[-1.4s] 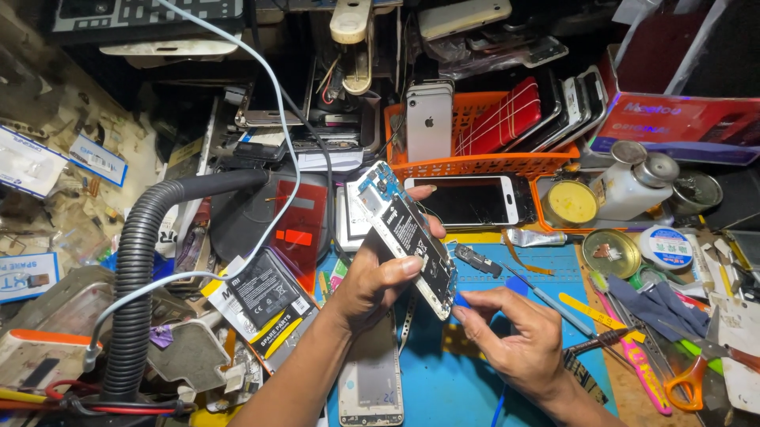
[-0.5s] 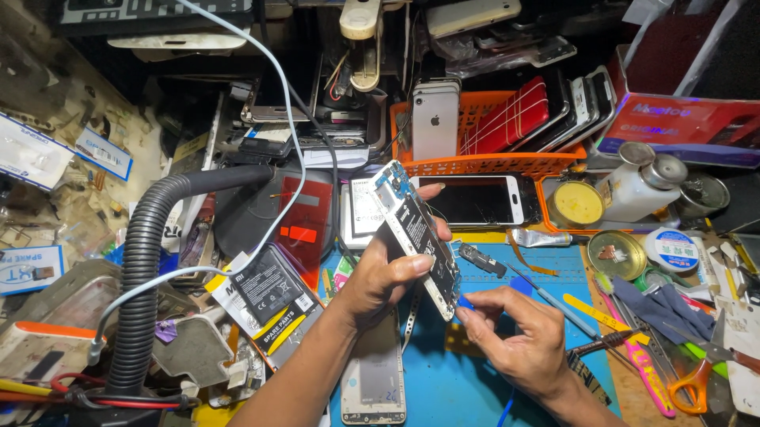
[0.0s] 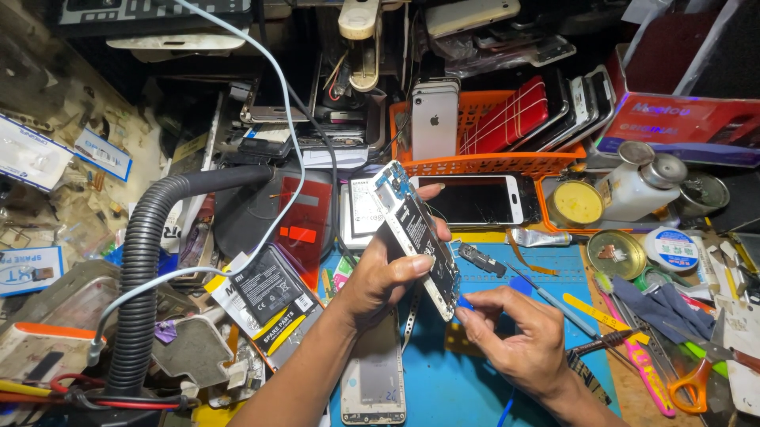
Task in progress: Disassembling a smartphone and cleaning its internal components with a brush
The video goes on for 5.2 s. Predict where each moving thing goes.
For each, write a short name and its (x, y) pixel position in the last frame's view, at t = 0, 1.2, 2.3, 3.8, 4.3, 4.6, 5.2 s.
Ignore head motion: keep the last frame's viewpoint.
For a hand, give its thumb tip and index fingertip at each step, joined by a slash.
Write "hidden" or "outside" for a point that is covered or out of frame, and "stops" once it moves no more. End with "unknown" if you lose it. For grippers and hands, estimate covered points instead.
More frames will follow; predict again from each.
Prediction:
white smartphone body with exposed battery and board: (416, 241) (419, 242) (419, 242) (433, 236) (432, 237) (432, 238) (399, 239)
blue USB cable: (507, 406) (504, 407) (502, 404) (498, 377) (501, 378) (506, 379) (503, 365)
left hand: (427, 260)/(436, 192) (432, 264)/(438, 192) (430, 264)/(438, 190) (449, 246)/(424, 196) (444, 240)/(423, 198) (443, 239)/(427, 200) (402, 221)/(424, 189)
right hand: (459, 312)/(467, 302) (460, 311)/(465, 299) (459, 309)/(460, 296) (467, 304)/(458, 297) (466, 300)/(461, 299) (467, 301)/(463, 297) (479, 286)/(480, 270)

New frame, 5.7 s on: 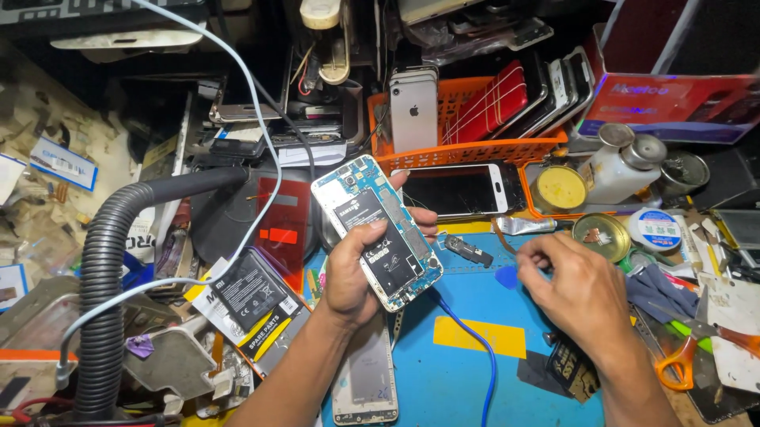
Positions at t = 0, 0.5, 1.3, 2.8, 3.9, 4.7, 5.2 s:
white smartphone body with exposed battery and board: (378, 232) (387, 241) (390, 247) (373, 232) (375, 234) (489, 263) (467, 261)
white-bezel phone display panel: hidden hidden hidden hidden hidden (487, 259) (467, 259)
blue USB cable: (492, 356) (493, 387) (492, 389) (496, 361) (509, 391) (534, 387) (534, 387)
dark precision screwdriver: (540, 262) (562, 278) (562, 278) (521, 268) (632, 377) stops
left hand: (383, 224)/(405, 176) (394, 225)/(417, 188) (395, 221)/(422, 195) (374, 209)/(398, 177) (315, 193)/(408, 176) (518, 306)/(471, 227) (470, 248)/(462, 242)
right hand: (525, 261)/(523, 260) (458, 303)/(442, 287) (463, 311)/(442, 294) (514, 267)/(506, 251) (502, 304)/(490, 279) (500, 268)/(490, 219) (498, 251)/(480, 225)

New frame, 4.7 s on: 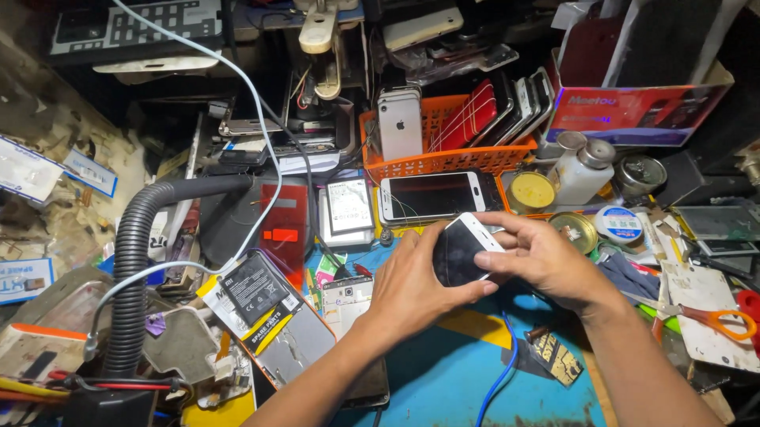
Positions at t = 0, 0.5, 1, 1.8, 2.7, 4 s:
white smartphone body with exposed battery and board: (468, 255) (449, 254) (447, 260) (449, 273) (460, 291) (452, 279)
white-bezel phone display panel: (465, 251) (449, 253) (447, 258) (449, 272) (460, 290) (452, 278)
blue USB cable: (512, 359) (512, 359) (512, 359) (512, 359) (512, 359) (517, 406)
left hand: (491, 288)/(450, 224) (450, 241)/(444, 238) (425, 222)/(427, 222) (408, 246)/(410, 245) (379, 338)/(389, 284) (452, 324)/(433, 255)
right hand: (478, 260)/(469, 219) (475, 244)/(460, 223) (461, 264)/(444, 253) (463, 266)/(444, 259) (475, 273)/(457, 271) outside

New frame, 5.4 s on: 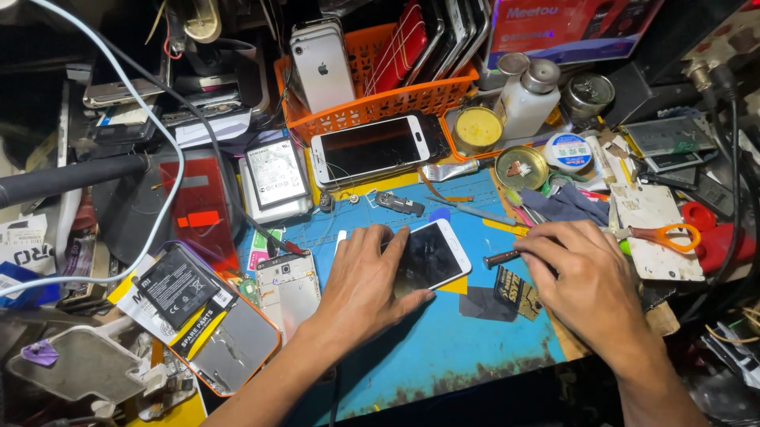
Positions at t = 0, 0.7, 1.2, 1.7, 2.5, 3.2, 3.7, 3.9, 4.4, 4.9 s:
white smartphone body with exposed battery and board: (423, 259) (421, 257) (426, 263) (424, 264) (405, 268) (427, 267) stops
white-bezel phone display panel: (423, 257) (421, 255) (426, 261) (424, 263) (405, 266) (427, 266) stops
thin yellow card: (454, 285) (454, 285) (438, 323) (439, 322) (434, 315) (494, 244) (485, 247) stops
left hand: (430, 298)/(407, 229) (427, 291)/(402, 224) (430, 299)/(415, 231) (429, 303)/(417, 232) (439, 306)/(437, 286) (449, 301)/(408, 241) stops
right hand: (527, 256)/(517, 248) (455, 336)/(462, 300) (440, 336)/(455, 315) (450, 340)/(458, 316) (441, 365)/(442, 305) (489, 246)/(488, 234) (477, 246)/(478, 245) (476, 247)/(476, 244) (478, 246)/(478, 239) (472, 248)/(482, 250)

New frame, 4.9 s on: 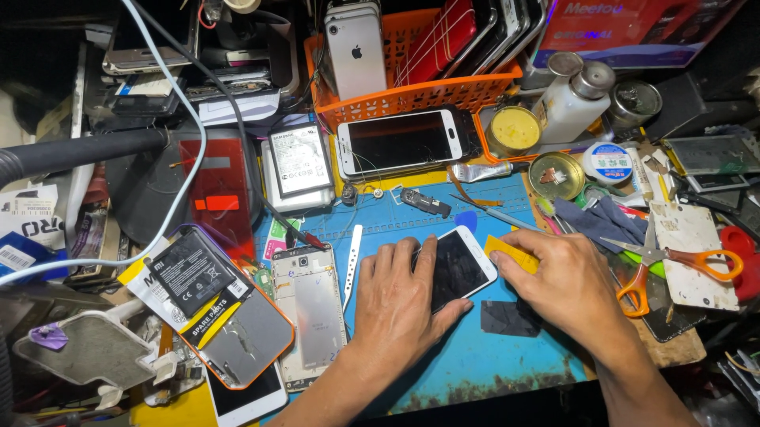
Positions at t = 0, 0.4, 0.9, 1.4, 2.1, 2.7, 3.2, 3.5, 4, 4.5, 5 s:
white-bezel phone display panel: (451, 269) (452, 269) (452, 267) (452, 269) (453, 269) (456, 270) (438, 280) (395, 293) (372, 290) (366, 294) (366, 294)
thin yellow card: (511, 253) (509, 248) (505, 243) (506, 241) (509, 241) (531, 229) (539, 259) stops
left hand: (470, 305)/(431, 239) (470, 307)/(432, 240) (470, 307)/(432, 238) (469, 307)/(431, 234) (469, 305)/(432, 238) (469, 307)/(439, 232) (456, 318)/(429, 237) (417, 337)/(399, 239) (400, 330)/(382, 236) stops
right hand: (496, 253)/(505, 256) (496, 246)/(495, 240) (490, 240)/(490, 238) (489, 237)/(486, 240) (489, 236)/(488, 241) (513, 229)/(511, 202) (463, 297)/(438, 253) (456, 315)/(450, 251) (420, 308)/(416, 301) (415, 316)/(426, 310) (416, 300)/(425, 306)

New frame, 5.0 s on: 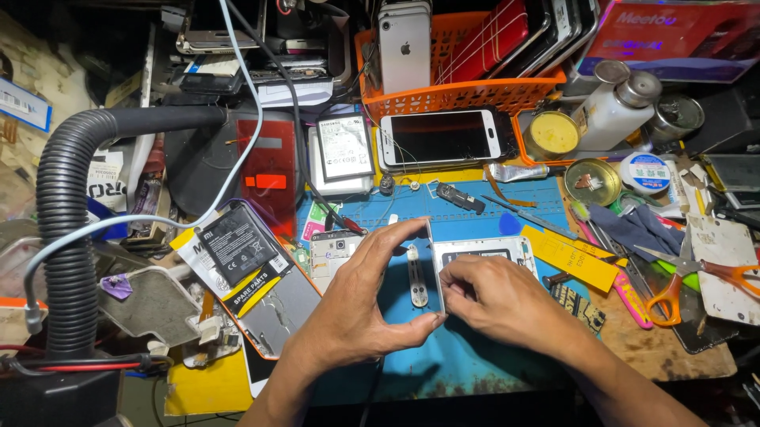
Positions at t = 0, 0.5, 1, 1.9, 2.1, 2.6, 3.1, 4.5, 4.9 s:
white smartphone body with exposed battery and board: (481, 256) (478, 267) (480, 274) (480, 274) (480, 274) (480, 274) (480, 274) (479, 270) (480, 263)
white-bezel phone display panel: (412, 276) (414, 274) (412, 271) (424, 264) (418, 264) (545, 169) (504, 136) (461, 137) (461, 137)
left hand: (435, 315)/(427, 223) (438, 316)/(427, 224) (432, 316)/(418, 222) (432, 315)/(419, 221) (428, 317)/(415, 216) (553, 226)/(532, 106) (499, 165)/(509, 104) (359, 329)/(342, 292) (326, 338)/(314, 311)
right hand: (447, 293)/(454, 300) (467, 273)/(454, 261) (439, 317)/(424, 248) (491, 278)/(488, 240) (461, 328)/(461, 248) (551, 230)/(564, 185) (578, 247)/(579, 224) (496, 253)/(488, 236) (409, 273)/(424, 274)

